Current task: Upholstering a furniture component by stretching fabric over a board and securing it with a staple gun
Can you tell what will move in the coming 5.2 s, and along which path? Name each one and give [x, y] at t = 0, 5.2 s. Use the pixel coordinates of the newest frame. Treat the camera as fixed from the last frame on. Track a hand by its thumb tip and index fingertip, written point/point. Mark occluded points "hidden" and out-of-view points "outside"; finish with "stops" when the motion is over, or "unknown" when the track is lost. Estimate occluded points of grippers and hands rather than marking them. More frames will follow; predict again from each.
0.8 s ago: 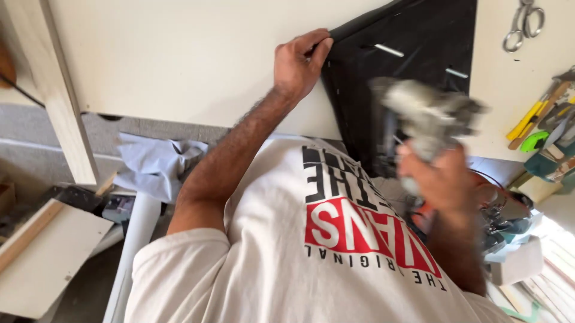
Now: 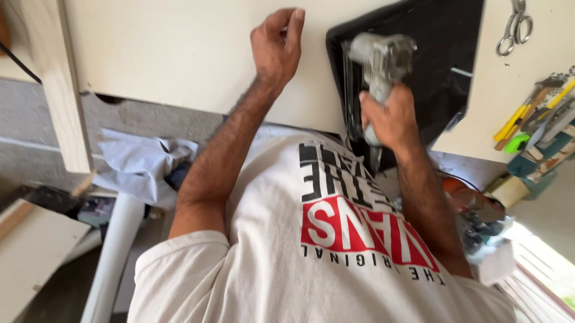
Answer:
black upholstered board: [413, 76] [418, 32]
gray pneumatic staple gun: [376, 76] [482, 86]
large metal scissors: [517, 20] outside
left hand: [302, 10]/[305, 13] outside
right hand: [366, 99]/[369, 117] [445, 34]/outside

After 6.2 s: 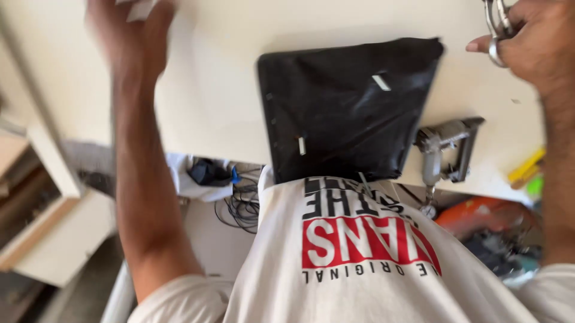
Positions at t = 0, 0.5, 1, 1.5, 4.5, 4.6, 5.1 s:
black upholstered board: [346, 109] [339, 110] [338, 110] [335, 108] [338, 93] [347, 95] [370, 86]
gray pneumatic staple gun: [447, 148] [447, 148] [447, 148] [447, 148] [450, 173] [445, 176] [345, 170]
large metal scissors: [497, 20] [493, 58] stops
right hand: [462, 51]/[503, 42] [426, 56]/[439, 41] [439, 57]/[439, 55] [408, 66]/[421, 54] [424, 189]/[420, 195] [414, 195]/[409, 203] [325, 188]/[326, 192]

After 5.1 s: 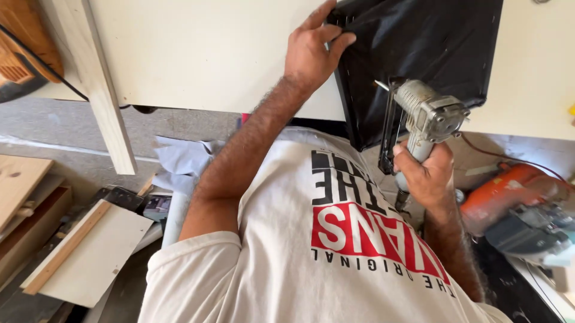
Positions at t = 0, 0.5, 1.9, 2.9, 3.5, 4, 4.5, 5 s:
black upholstered board: [415, 49] [419, 57] [398, 63] [408, 58] [402, 61] [406, 61] [402, 30] [423, 31]
gray pneumatic staple gun: [420, 121] [380, 73] [444, 37] [505, 38] [467, 38] [410, 41] [490, 101] [418, 97]
left hand: [353, 36]/[340, 31] [340, 16]/[334, 9] [376, 9]/[353, 20] [338, 14]/[334, 5] [336, 14]/[334, 6] [320, 15]/[323, 24] [336, 2]/outside [374, 93]/[390, 38]
right hand: [399, 146]/[399, 151] [364, 99]/[372, 87] [430, 56]/[437, 41] [498, 44]/[513, 15] [463, 41]/[467, 25] [406, 71]/[406, 58] [454, 129]/[456, 132] [408, 123]/[409, 120]

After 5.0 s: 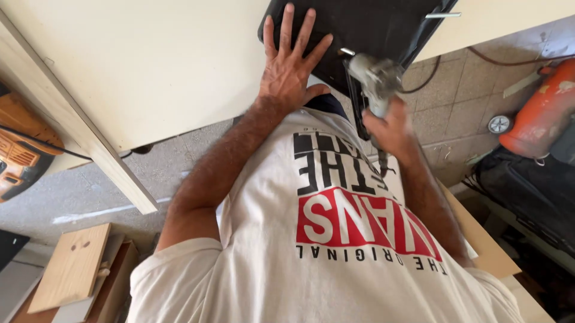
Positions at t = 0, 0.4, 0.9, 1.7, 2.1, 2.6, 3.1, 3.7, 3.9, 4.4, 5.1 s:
black upholstered board: [364, 22] [363, 22] [362, 27] [361, 36] [363, 38] [373, 23] [368, 23] [373, 31] [372, 35] [361, 33] [339, 19]
gray pneumatic staple gun: [371, 88] [360, 86] [396, 70] [378, 19] [401, 21] [466, 68] [462, 62] [486, 50] [472, 76] [443, 61] [461, 74]
left hand: [329, 89]/[333, 34] [294, 71]/[297, 13] [282, 71]/[294, 20] [283, 77]/[300, 31] [288, 75]/[307, 29] [292, 75]/[308, 23] [294, 77]/[308, 26] [298, 77]/[315, 30] [297, 80]/[312, 33] [291, 80]/[307, 32] [281, 102]/[284, 65]
right hand: [367, 114]/[368, 110] [354, 113]/[359, 103] [392, 92]/[394, 95] [381, 34]/[384, 25] [400, 7]/outside [443, 86]/[449, 70] [440, 86]/[438, 89] [469, 78]/[467, 67] [454, 91]/[451, 89] [426, 84]/[424, 77] [433, 93]/[454, 69]

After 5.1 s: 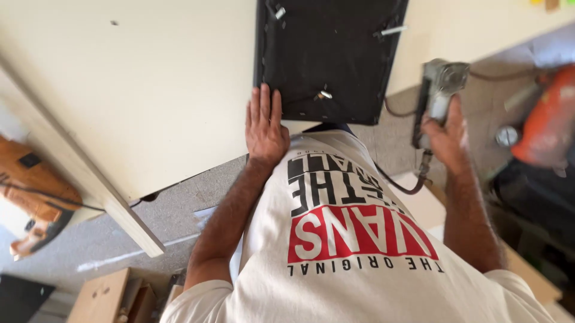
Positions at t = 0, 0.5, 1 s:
black upholstered board: [328, 49] [312, 54] [315, 69]
gray pneumatic staple gun: [440, 94] [466, 73] [466, 73]
left hand: [277, 124]/[277, 90] [254, 139]/[257, 110] outside
right hand: [421, 114]/[440, 91] [434, 32]/[442, 17] [467, 16]/outside

